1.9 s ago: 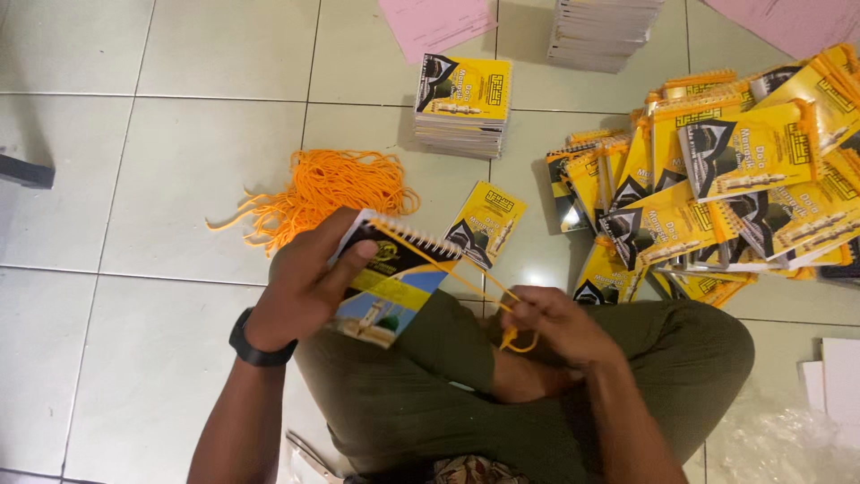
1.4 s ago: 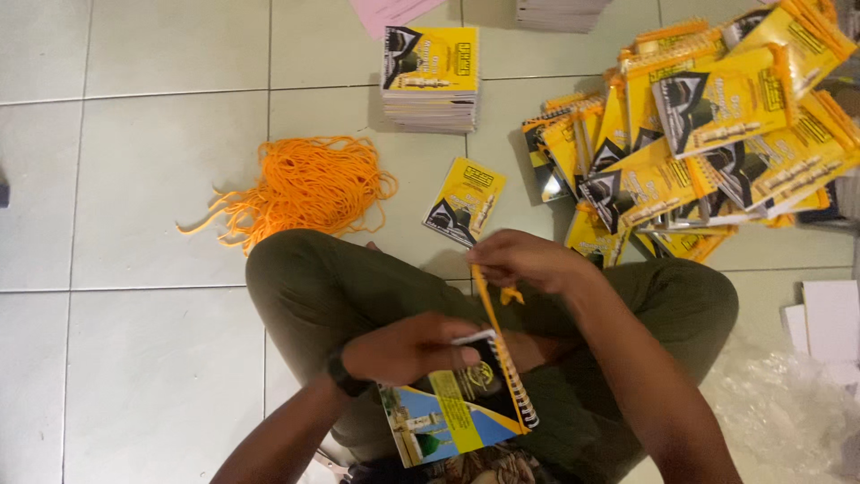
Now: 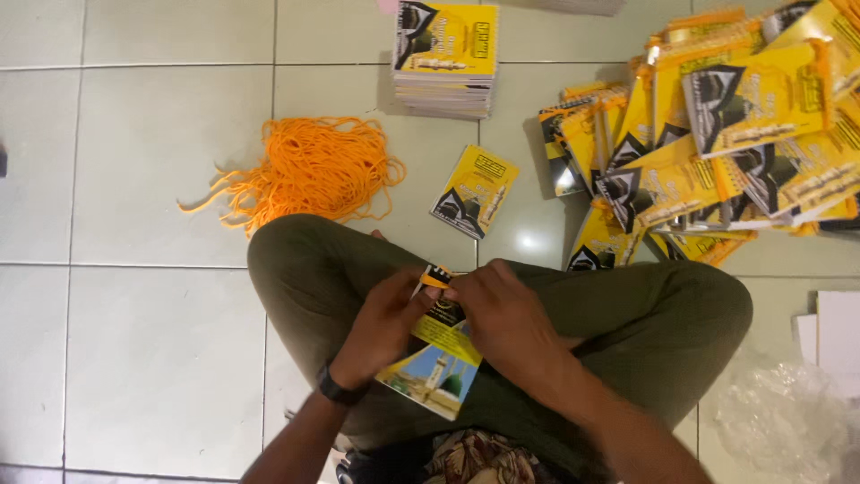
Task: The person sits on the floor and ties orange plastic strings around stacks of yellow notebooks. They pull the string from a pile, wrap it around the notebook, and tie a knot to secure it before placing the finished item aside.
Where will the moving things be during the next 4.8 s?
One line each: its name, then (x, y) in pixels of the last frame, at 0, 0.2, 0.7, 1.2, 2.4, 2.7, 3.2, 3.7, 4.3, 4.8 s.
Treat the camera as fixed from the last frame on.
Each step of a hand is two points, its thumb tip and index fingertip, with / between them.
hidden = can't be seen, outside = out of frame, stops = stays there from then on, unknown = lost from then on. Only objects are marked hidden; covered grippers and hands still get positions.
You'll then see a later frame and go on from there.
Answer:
spiral notebook with blue, black and yellow cover: (438, 343) (420, 323) (407, 317) (407, 320) (409, 319) (417, 284) (799, 94) stops
orange string: (435, 281) (417, 276) (403, 278) (401, 278) (410, 278) (407, 247) hidden hidden hidden hidden
orange string: hidden hidden hidden hidden hidden hidden hidden hidden (269, 69) (478, 284)
left hand: (436, 283)/(446, 285) (410, 280)/(413, 249) (396, 286)/(404, 259) (390, 285)/(399, 270) (398, 281)/(409, 267) (387, 256)/(394, 257) (403, 215)/(397, 195) (327, 196)/(324, 171) (252, 44)/(268, 46) (468, 238)/(475, 240)
right hand: (455, 296)/(451, 285) (431, 282)/(428, 267) (415, 276)/(408, 271) (412, 275)/(405, 272) (413, 286)/(414, 271) (432, 302)/(438, 267) (763, 155)/(766, 164) (506, 239)/(507, 209) (496, 239)/(492, 212) (469, 295)/(460, 314)

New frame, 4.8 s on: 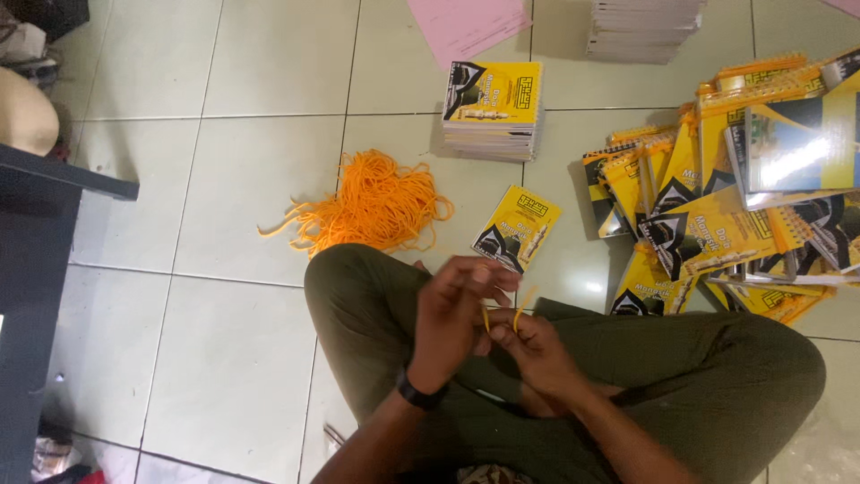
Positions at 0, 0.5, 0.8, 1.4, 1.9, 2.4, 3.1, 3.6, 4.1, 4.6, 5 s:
yellow spiral notebook: (516, 230) (516, 230) (516, 230) (530, 238) (546, 221) (554, 233) (557, 234) (552, 233) stops
orange string: (500, 317) (572, 250) (620, 241) (562, 271) (565, 260) (563, 266) (543, 263) (528, 274) (542, 270) (544, 271) (535, 275)
left hand: (487, 272)/(495, 274) (311, 184)/(310, 176) (389, 216)/(398, 207) (546, 231)/(509, 206) (535, 227)/(541, 206) (542, 237)/(550, 220) stops
right hand: (494, 328)/(486, 346) (830, 340)/(824, 327) outside/(825, 263) (586, 255)/(581, 259) (627, 239)/(621, 235) (625, 235)/(617, 233) (577, 240)/(600, 210) (562, 242)/(597, 199) (606, 236)/(612, 206) (603, 234)/(598, 217) (560, 245)/(589, 208)

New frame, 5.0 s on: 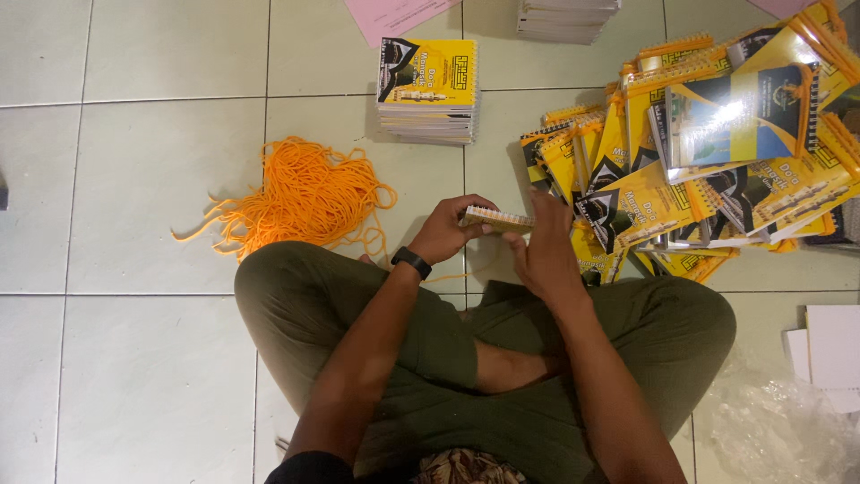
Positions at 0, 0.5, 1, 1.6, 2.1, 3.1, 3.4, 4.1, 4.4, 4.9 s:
yellow spiral notebook: (497, 221) (487, 218) (477, 226) (449, 216) stops
orange string: (484, 262) (475, 269) (463, 277) (420, 172) (435, 225) (491, 234) (481, 237) (486, 234) (498, 229) (508, 237)
left hand: (490, 227)/(496, 209) (473, 221)/(475, 198) (465, 210)/(464, 203) (392, 149)/(392, 150) (409, 161)/(412, 158) (488, 213)/(479, 196) (469, 195)/(450, 181) (466, 188)/(444, 171) (491, 210)/(476, 175) (505, 239)/(505, 191)
right hand: (506, 230)/(532, 191) (511, 227)/(513, 189) (509, 221)/(501, 206) (443, 257)/(437, 247) (487, 230)/(485, 215) (494, 240)/(505, 217) (497, 270)/(491, 264) (505, 295)/(512, 291) (512, 235)/(510, 221) (517, 229)/(516, 230)

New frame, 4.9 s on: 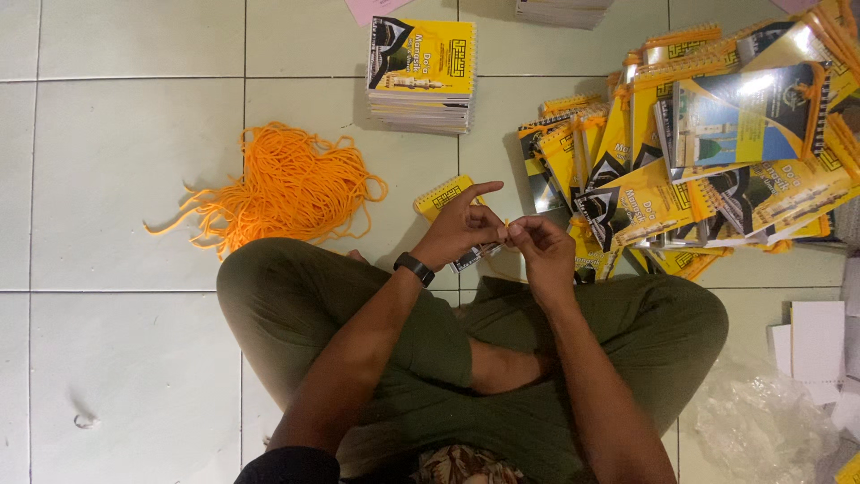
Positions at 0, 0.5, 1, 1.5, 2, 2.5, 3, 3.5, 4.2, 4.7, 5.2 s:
orange string: (505, 234) (503, 232) (504, 237) (492, 234) (482, 244) (497, 227) (498, 232) (489, 230) (490, 230) (487, 233) (488, 240)
left hand: (503, 237)/(502, 186) (499, 243)/(502, 189) (501, 239)/(499, 199) (490, 222)/(495, 221) (486, 248)/(484, 251) (494, 226)/(494, 211) (494, 230)/(497, 218) (488, 224)/(493, 215) (487, 227)/(481, 228) (483, 233)/(487, 216) (487, 246)/(485, 243)
right hand: (515, 226)/(513, 226) (503, 235)/(501, 228) (506, 230)/(508, 229) (497, 232)/(499, 230) (483, 235)/(480, 236) (504, 216)/(496, 224) (502, 220)/(499, 224) (498, 223)/(491, 226) (493, 231)/(486, 230) (494, 229)/(487, 227) (505, 229)/(499, 242)

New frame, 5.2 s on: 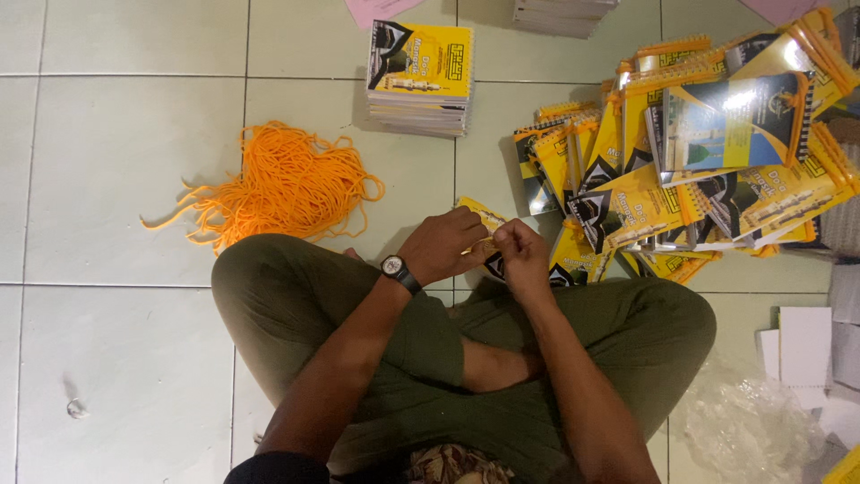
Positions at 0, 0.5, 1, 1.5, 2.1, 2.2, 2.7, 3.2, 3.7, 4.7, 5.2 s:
yellow spiral notebook: (484, 241) (484, 241) (484, 241) (484, 241) (484, 241) (484, 241) (484, 241) (484, 241) (476, 287) (452, 325) (438, 344)
orange string: (484, 241) (475, 234) (481, 251) (479, 253) (466, 244) (466, 244) (465, 238) (460, 235) (619, 290) (595, 253) (606, 278)
left hand: (483, 246)/(480, 243) (473, 238)/(468, 236) (473, 260)/(471, 257) (475, 258)/(472, 256) (463, 244)/(465, 240) (463, 244)/(466, 239) (457, 230)/(459, 225) (465, 237)/(468, 234) (512, 299)/(523, 224) (450, 317)/(491, 255) (444, 320)/(456, 311)
right hand: (500, 231)/(494, 243) (494, 233)/(488, 225) (493, 246)/(492, 256) (485, 247)/(485, 251) (481, 241)/(471, 258) (486, 240)/(475, 255) (480, 252)/(478, 246) (461, 253)/(467, 224) (607, 309)/(582, 282) (715, 219)/(692, 222) unknown

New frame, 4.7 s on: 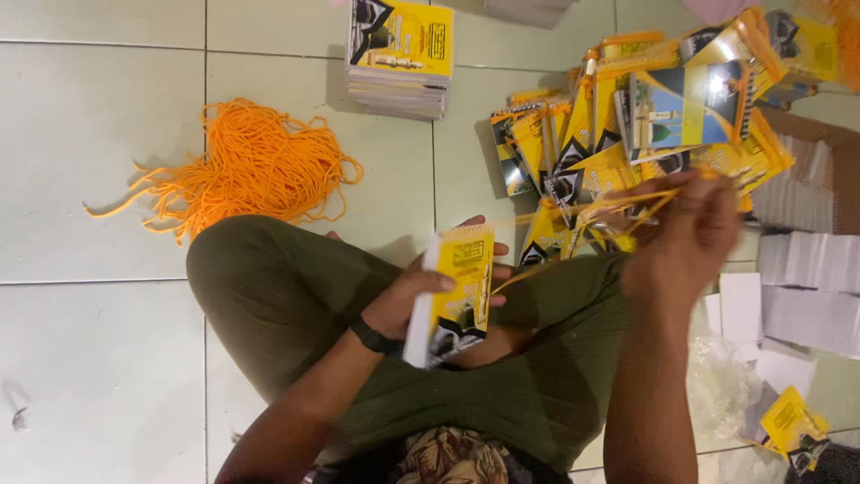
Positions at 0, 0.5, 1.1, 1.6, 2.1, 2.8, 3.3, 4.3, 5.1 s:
yellow spiral notebook: (453, 294) (435, 316) (431, 319) (440, 402) (492, 439) (490, 355) (445, 255) (491, 287) (443, 301)
orange string: (591, 215) (590, 245) (590, 267) (541, 287) (544, 268) (523, 276) (490, 222) (500, 262) (435, 263)
left hand: (455, 285)/(486, 225) (442, 291)/(453, 282) (399, 283)/(415, 257) (416, 360)/(439, 352) (518, 391)/(522, 400) (497, 310)/(510, 311) (421, 223)/(429, 215) (479, 253)/(472, 212) (429, 277)/(434, 248)

